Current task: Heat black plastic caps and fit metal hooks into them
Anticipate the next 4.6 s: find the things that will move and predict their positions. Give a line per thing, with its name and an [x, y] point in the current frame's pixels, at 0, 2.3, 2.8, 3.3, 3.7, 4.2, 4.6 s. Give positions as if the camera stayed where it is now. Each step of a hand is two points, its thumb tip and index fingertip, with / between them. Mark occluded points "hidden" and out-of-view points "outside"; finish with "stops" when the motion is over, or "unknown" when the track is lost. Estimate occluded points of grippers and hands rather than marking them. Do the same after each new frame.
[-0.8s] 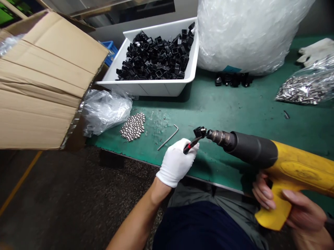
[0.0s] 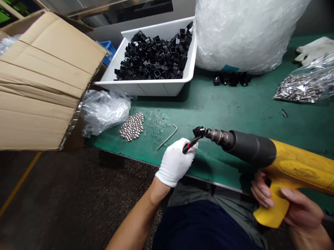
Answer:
yellow heat gun: [281, 162] outside stops
red and black pliers: [190, 144] [202, 156] [210, 163] [217, 164] [223, 160] [244, 172] [241, 179]
black plastic cap: [199, 132] [207, 138] [217, 144] [223, 145] [230, 142] [229, 157] [225, 168]
metal hex key: [168, 138] [168, 138] [168, 138] [168, 138] [172, 130] [175, 132] [204, 161]
small metal insert: [202, 132] [207, 133] [218, 139] [224, 140] [231, 137] [228, 152] [223, 163]
left hand: [196, 145]/[188, 152] [188, 150]/[211, 150] unknown

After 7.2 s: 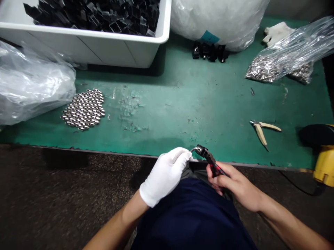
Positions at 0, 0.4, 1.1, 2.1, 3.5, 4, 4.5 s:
red and black pliers: [214, 165] [212, 161] [204, 157] [199, 154] [214, 167] [219, 164] [218, 160]
black plastic cap: [201, 151] [205, 144] [201, 140] [198, 137] [203, 149] stops
metal hex key: [192, 151] [193, 141] [190, 138] [187, 135] [193, 150] stops
small metal insert: [198, 149] [202, 142] [198, 138] [196, 136] [201, 147] stops
left hand: [188, 154]/[191, 163] [191, 146]/[193, 154] [187, 144]/[191, 150] [185, 141]/[190, 146] [191, 154]/[193, 158] [193, 153]/[189, 156] [189, 152]/[185, 150]
right hand: [213, 179]/[211, 179] [207, 175]/[206, 173] [199, 174]/[198, 168] [192, 170]/[193, 164] [213, 177]/[212, 178] [224, 173]/[228, 174] [224, 169]/[229, 170]

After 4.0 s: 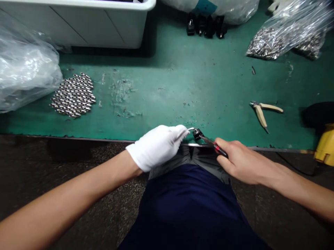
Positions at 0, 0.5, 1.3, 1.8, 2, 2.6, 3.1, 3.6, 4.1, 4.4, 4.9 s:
red and black pliers: [215, 147] [215, 144] [215, 146] [214, 149] [213, 147] [196, 39] [183, 53] [224, 122] [210, 121] [204, 114] [195, 109]
black plastic cap: [198, 135] [197, 136] [199, 134] [198, 136] [198, 134] [162, 2] hidden hidden hidden hidden hidden
metal hex key: [187, 131] [187, 131] [182, 128] [183, 133] [182, 130] [152, 126] [135, 124] [180, 109] [178, 113] [171, 111] [168, 111]
small metal insert: [196, 131] [196, 132] [197, 131] [193, 132] [187, 128] [159, 120] [146, 117] [184, 109] stops
left hand: [187, 135]/[184, 140] [184, 136]/[181, 135] [184, 133]/[184, 137] [186, 136]/[184, 148] [183, 136]/[184, 148] [156, 125]/[161, 143] [137, 124]/[156, 136] [178, 115]/[179, 120] [178, 119]/[178, 111] [170, 117]/[169, 111] [167, 117]/[166, 111]
right hand: [220, 156]/[224, 156] [220, 152]/[226, 153] [220, 155]/[222, 155] [218, 158]/[217, 157] [217, 158]/[215, 157] [193, 56]/[189, 62] [183, 64]/[188, 59] [225, 128]/[220, 121] [216, 128]/[214, 124] [212, 120]/[214, 111] [208, 109]/[210, 107]

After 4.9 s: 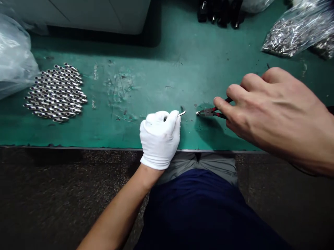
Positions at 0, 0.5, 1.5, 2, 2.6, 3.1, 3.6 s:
red and black pliers: [213, 112] [210, 114] [205, 114] [210, 114] [223, 137] [227, 142] [231, 145]
metal hex key: [180, 115] [179, 115] [177, 113] [176, 114] [168, 119] stops
small metal insert: [198, 113] [197, 114] [196, 115] [196, 116] [198, 136] [200, 139] [203, 143]
left hand: [177, 121]/[176, 114] [178, 120]/[177, 114] [178, 120]/[175, 116] [181, 122]/[176, 113] [195, 143]/[198, 133] [200, 146]/[202, 139] [204, 148]/[207, 141]
right hand: [231, 114]/[232, 111] [229, 114]/[226, 112] [221, 113]/[225, 114] [230, 114]/[226, 112] [239, 144]/[221, 134] [243, 150]/[223, 138] [249, 154]/[229, 140]

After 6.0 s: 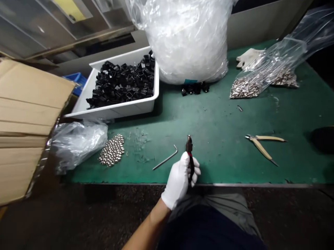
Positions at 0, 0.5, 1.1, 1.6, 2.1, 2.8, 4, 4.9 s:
yellow heat gun: [325, 140] [288, 147] [250, 155] stops
red and black pliers: [190, 154] [187, 152] [182, 154] stops
small metal insert: [189, 137] [187, 136] [182, 138] stops
left hand: [187, 154]/[199, 166] [182, 150]/[196, 166] [177, 152]/[188, 168] [178, 154]/[188, 169] stops

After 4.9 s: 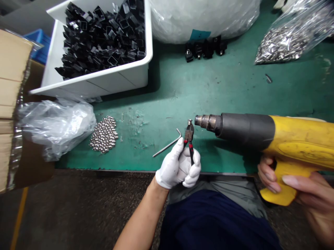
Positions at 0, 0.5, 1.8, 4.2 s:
red and black pliers: [188, 142] [188, 142] [189, 142] [193, 165]
small metal insert: [189, 122] [189, 121] [190, 122] [193, 149]
left hand: [182, 140]/[196, 162] [182, 140]/[196, 162] [182, 140]/[196, 163] [189, 165]/[200, 187]
right hand: [285, 174]/[269, 164] [286, 176]/[269, 165] [287, 177]/[267, 164] [277, 137]/[300, 113]

